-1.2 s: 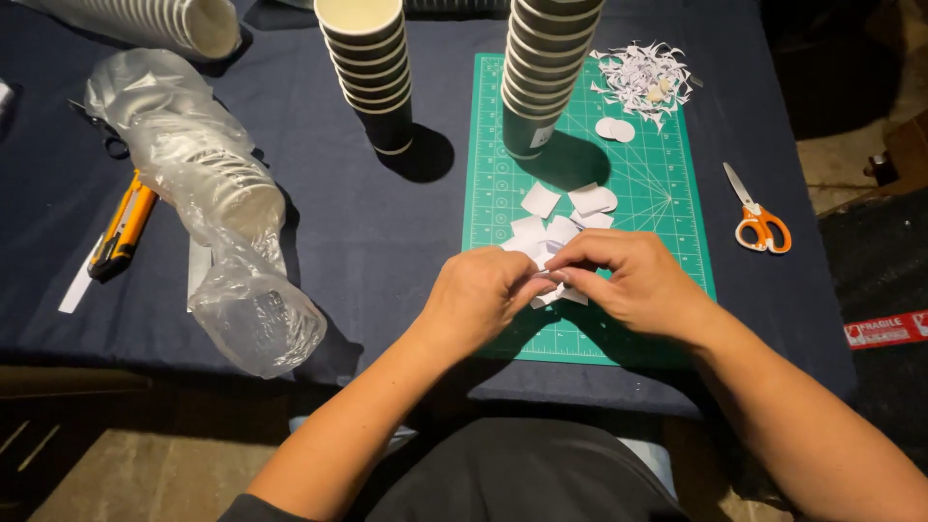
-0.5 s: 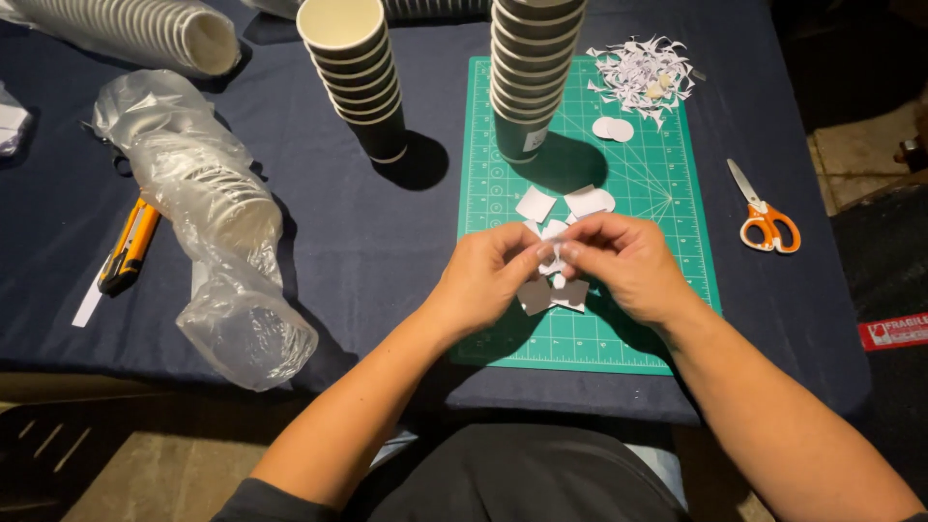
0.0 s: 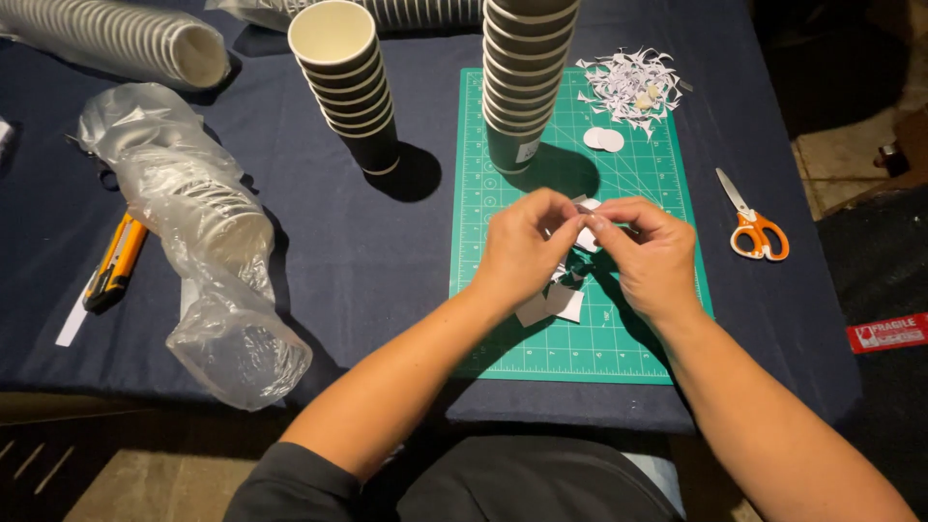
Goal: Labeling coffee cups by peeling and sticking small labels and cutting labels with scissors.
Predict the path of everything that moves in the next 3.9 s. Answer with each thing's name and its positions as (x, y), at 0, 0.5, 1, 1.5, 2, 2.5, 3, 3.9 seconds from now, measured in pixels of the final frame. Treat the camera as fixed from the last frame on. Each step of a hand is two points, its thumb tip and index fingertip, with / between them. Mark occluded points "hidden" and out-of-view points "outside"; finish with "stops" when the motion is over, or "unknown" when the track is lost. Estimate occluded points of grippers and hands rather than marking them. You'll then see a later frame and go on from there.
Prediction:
tall stack of black paper cups: (525, 73) (525, 73) (531, 51) (581, 114) (518, 92) (573, 193) (596, 196) (567, 74)
black paper cup with white label: (513, 151) (513, 151) (520, 154) (594, 229) (639, 261) (825, 20) (646, 90) outside
small round sticker label: (586, 215) (580, 216) (597, 223) hidden hidden hidden hidden (592, 235)
left hand: (582, 221)/(576, 218) (566, 212)/(565, 210) (560, 109)/(499, 21) (638, 159)/(584, 117) (532, 100)/(540, 91) (587, 255)/(572, 174) (586, 281)/(576, 170) (384, 133)/(276, 95)
right hand: (591, 218)/(597, 214) (596, 214)/(591, 211) (612, 217)/(606, 212) (567, 251)/(587, 194) (651, 279)/(630, 263) (879, 22)/outside (738, 92)/outside (528, 113)/(589, 41)

